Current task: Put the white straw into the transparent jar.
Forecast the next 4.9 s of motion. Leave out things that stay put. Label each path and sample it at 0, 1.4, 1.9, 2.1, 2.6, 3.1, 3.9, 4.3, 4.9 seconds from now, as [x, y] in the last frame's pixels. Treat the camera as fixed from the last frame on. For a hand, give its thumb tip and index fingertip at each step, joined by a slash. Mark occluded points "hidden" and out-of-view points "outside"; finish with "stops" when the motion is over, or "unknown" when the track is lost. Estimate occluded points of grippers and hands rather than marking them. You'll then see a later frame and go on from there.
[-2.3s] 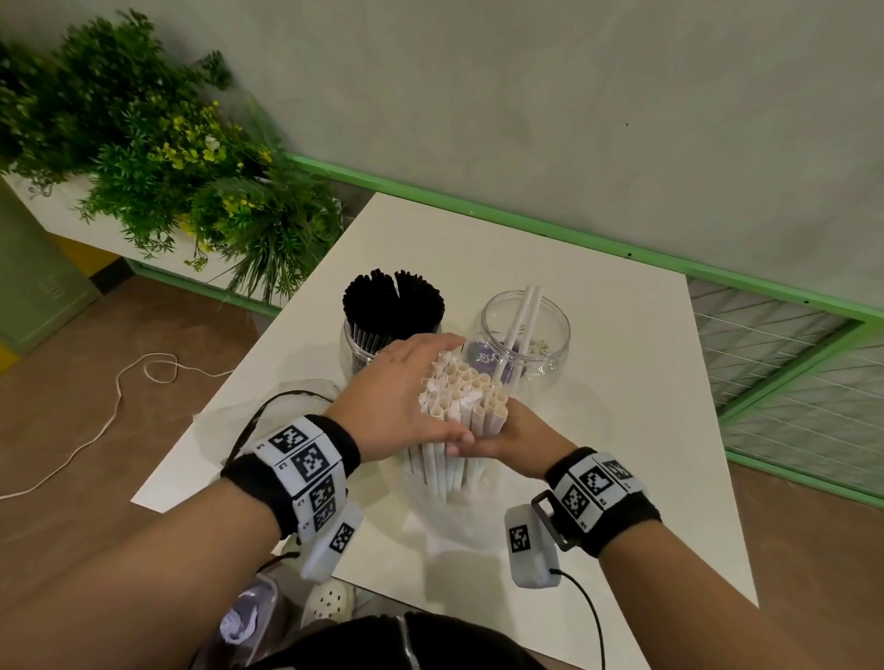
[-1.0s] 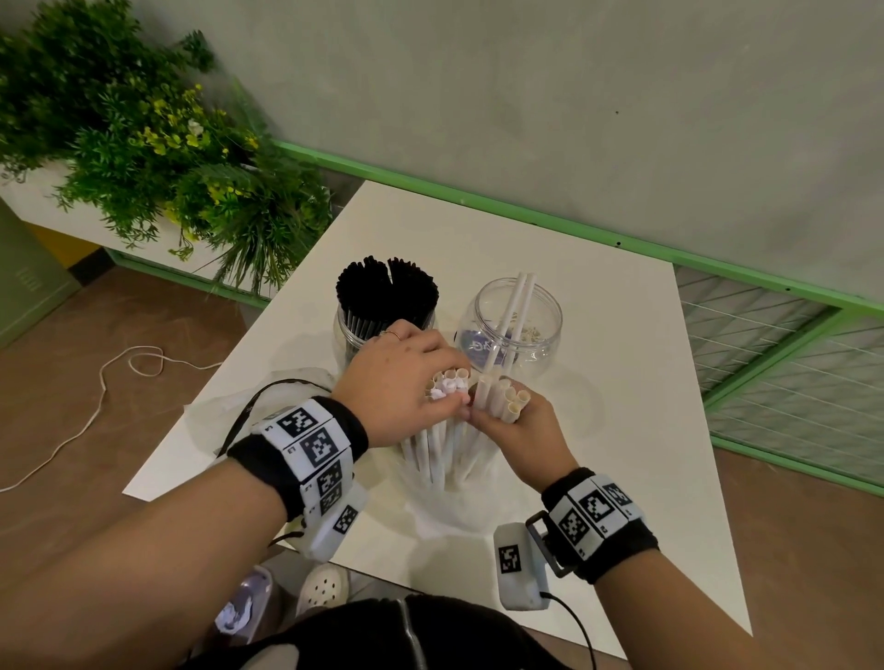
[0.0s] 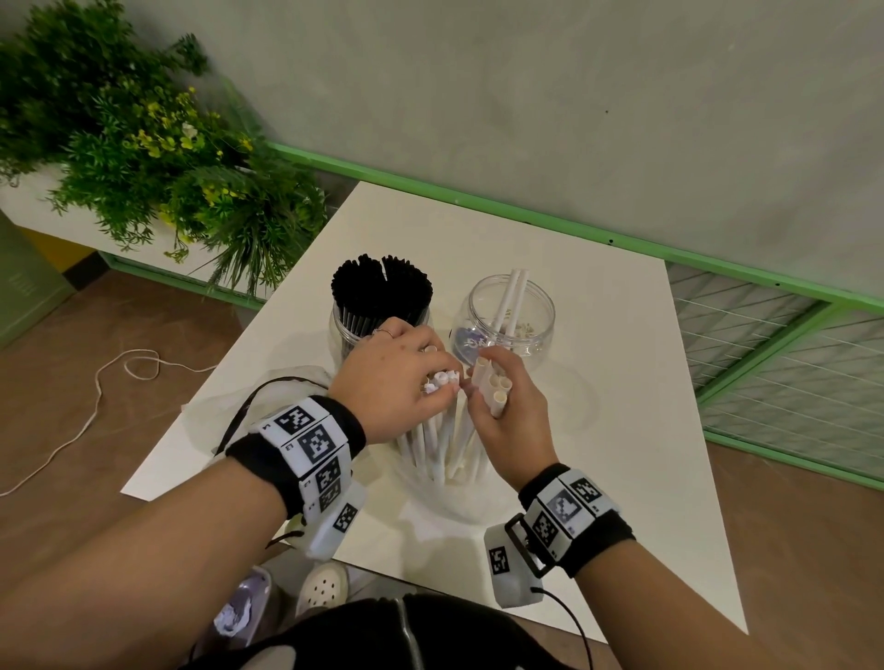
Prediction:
small bunch of white straws: [479, 414] [562, 294] [547, 278] [522, 299] [513, 333] [505, 329] stops
right hand: [471, 388]/[478, 354] [610, 245]/[628, 203] [589, 236]/[592, 190] [550, 259]/[543, 222] [531, 289]/[523, 267] [533, 289]/[524, 268] [517, 284]/[530, 255] [504, 295]/[513, 264] [504, 289]/[511, 274]

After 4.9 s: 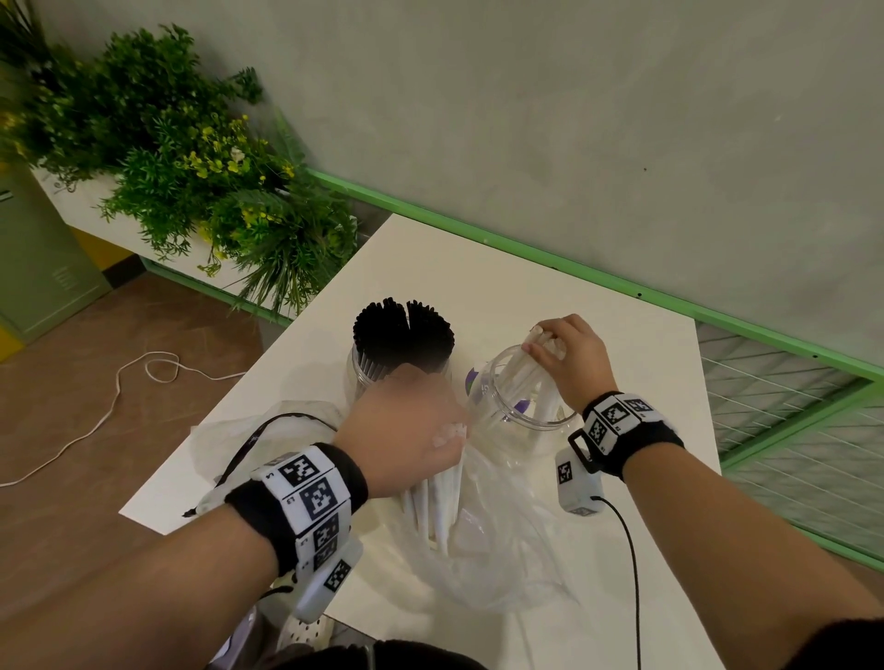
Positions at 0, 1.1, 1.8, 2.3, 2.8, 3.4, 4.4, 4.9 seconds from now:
large bundle of white straws: [438, 488] [436, 489] [431, 485] [442, 482] [436, 504] stops
small bunch of white straws: [519, 380] [520, 379] [537, 389] stops
small bunch of white straws: hidden hidden hidden hidden [478, 495] [486, 503] [504, 485] [502, 484]
left hand: [460, 438]/[465, 434] [459, 437]/[464, 433] [470, 453]/[475, 407] [435, 456]/[448, 420] [455, 460]/[456, 442] stops
right hand: [528, 344]/[536, 330] [561, 331]/[549, 321] [455, 469]/[459, 398] [439, 474]/[445, 442] [457, 465]/[470, 457] [488, 461]/[494, 433] [525, 428]/[535, 386] [513, 438]/[525, 400]

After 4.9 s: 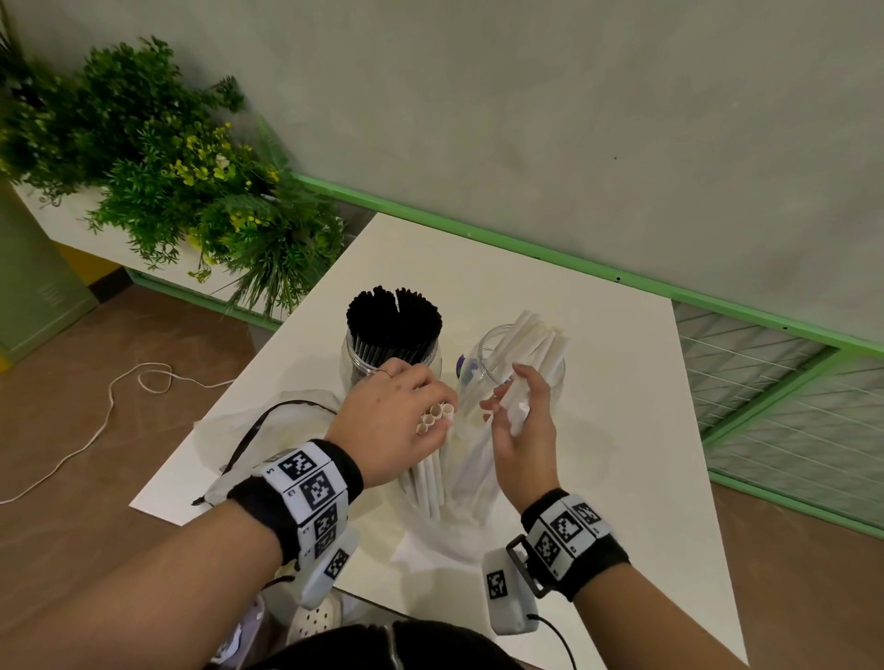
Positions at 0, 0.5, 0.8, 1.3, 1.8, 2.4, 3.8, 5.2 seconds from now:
small bunch of white straws: [490, 439] [592, 265] [542, 324] [531, 340] [529, 351] hidden hidden hidden
right hand: [501, 407]/[509, 369] [626, 237]/[659, 195] [559, 306]/[566, 269] [542, 313]/[557, 297] [582, 305]/[587, 286] [551, 344]/[572, 306] [526, 311]/[534, 308] [518, 321]/[511, 300]

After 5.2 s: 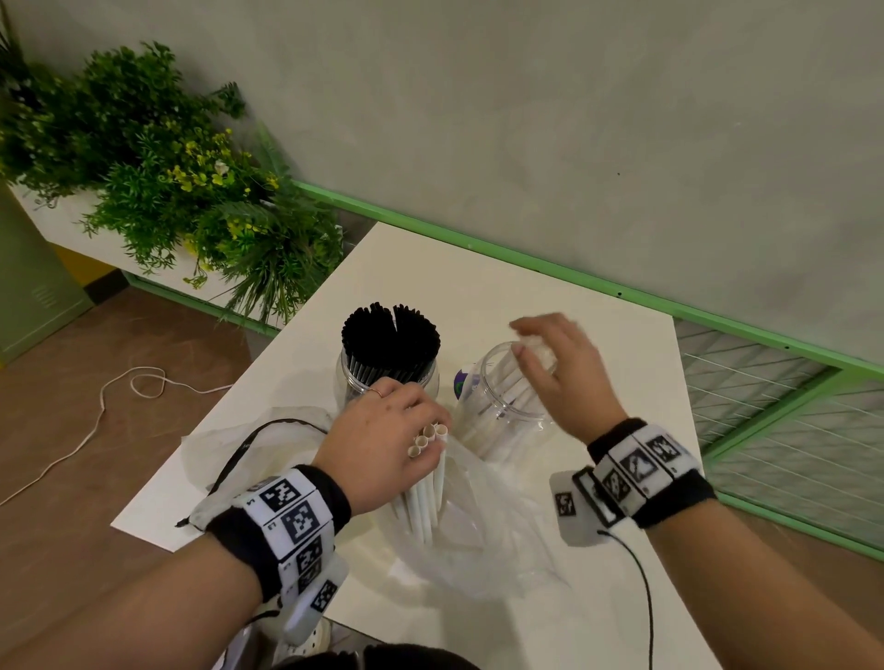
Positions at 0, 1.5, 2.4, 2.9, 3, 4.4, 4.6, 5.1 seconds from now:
large bundle of white straws: [421, 489] [405, 502] [407, 504] [407, 503] [406, 504] [416, 484] stops
small bunch of white straws: hidden [457, 482] [448, 481] [458, 493] [461, 492] [505, 374] [499, 380] hidden
left hand: [443, 442]/[447, 432] [417, 462]/[436, 431] [420, 462]/[431, 428] [424, 462]/[431, 427] [422, 462]/[431, 426] [430, 450]/[439, 414] stops
right hand: [519, 345]/[512, 323] [435, 464]/[440, 460] [432, 461]/[445, 430] [460, 447]/[455, 420] [463, 447]/[459, 418] [515, 340]/[515, 325] [502, 356]/[503, 335] [543, 339]/[546, 319]

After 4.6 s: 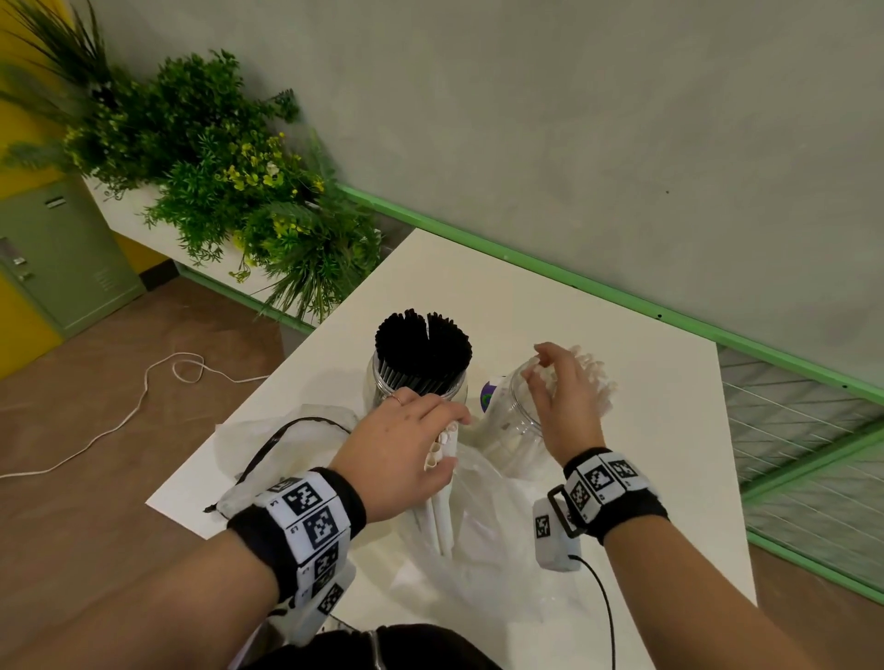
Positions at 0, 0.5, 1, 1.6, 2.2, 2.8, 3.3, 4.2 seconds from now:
right hand: [534, 372]/[536, 350] [578, 359]/[582, 338] [563, 387]/[591, 339] [535, 346]/[547, 335] [548, 344]/[542, 329] [547, 346]/[553, 336] [559, 340]/[548, 334] [552, 360]/[555, 330]

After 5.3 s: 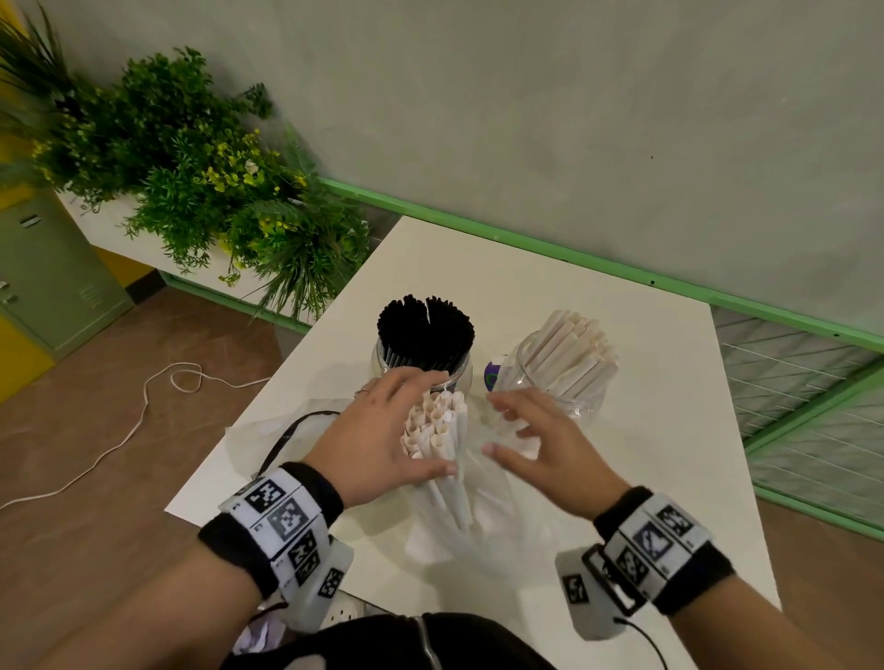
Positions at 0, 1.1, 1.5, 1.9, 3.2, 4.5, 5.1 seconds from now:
large bundle of white straws: [441, 453] [442, 471] [438, 478] [436, 482] [457, 462] stops
small bunch of white straws: hidden [473, 466] [482, 467] [503, 465] [653, 309] [556, 376] [572, 373]
left hand: [457, 466]/[448, 375] [458, 463]/[449, 427] [459, 455]/[453, 434] [459, 456]/[457, 433] [475, 438]/[482, 407] [469, 433]/[475, 405] [469, 434]/[473, 408]
right hand: [486, 446]/[482, 398] [455, 471]/[453, 438] [462, 457]/[464, 437] [511, 432]/[515, 406] [691, 286]/[745, 242] [548, 370]/[545, 352] [565, 356]/[585, 340]

